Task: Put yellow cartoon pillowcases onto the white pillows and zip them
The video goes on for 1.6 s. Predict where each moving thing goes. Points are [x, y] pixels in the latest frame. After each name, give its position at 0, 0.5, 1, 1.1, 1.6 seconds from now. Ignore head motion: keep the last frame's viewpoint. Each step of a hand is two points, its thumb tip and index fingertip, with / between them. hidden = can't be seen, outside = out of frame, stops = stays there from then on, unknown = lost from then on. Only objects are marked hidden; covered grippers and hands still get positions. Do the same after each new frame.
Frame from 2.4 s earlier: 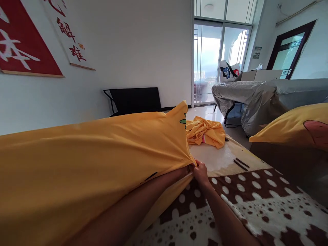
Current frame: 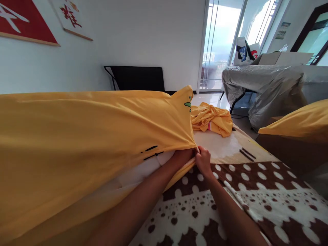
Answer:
yellow cartoon pillowcase with white pillow: [95, 150] [93, 151] [93, 152] [92, 152] [75, 162]
right hand: [198, 154]/[193, 153] [195, 152]/[195, 156] [195, 152]/[194, 155] [194, 152]/[193, 155] [198, 153]/[197, 143]

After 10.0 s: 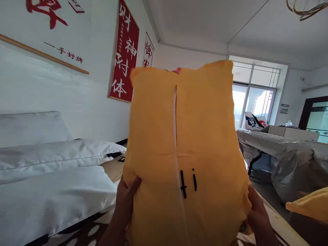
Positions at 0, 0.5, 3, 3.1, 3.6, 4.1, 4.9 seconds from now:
yellow cartoon pillowcase with white pillow: [184, 164] [186, 164] [217, 132] [200, 149] [151, 198] [136, 227] [148, 200]
left hand: [141, 174]/[138, 169] [144, 181]/[139, 170] [109, 171]/[82, 154] unknown

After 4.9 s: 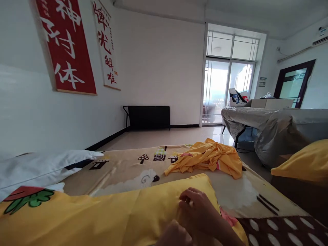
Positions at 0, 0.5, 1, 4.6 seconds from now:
yellow cartoon pillowcase with white pillow: [120, 222] [117, 229] [115, 229] outside
right hand: [183, 205]/[178, 204] [180, 237]/[173, 220] [201, 202]/[190, 201] [199, 196]/[187, 184]

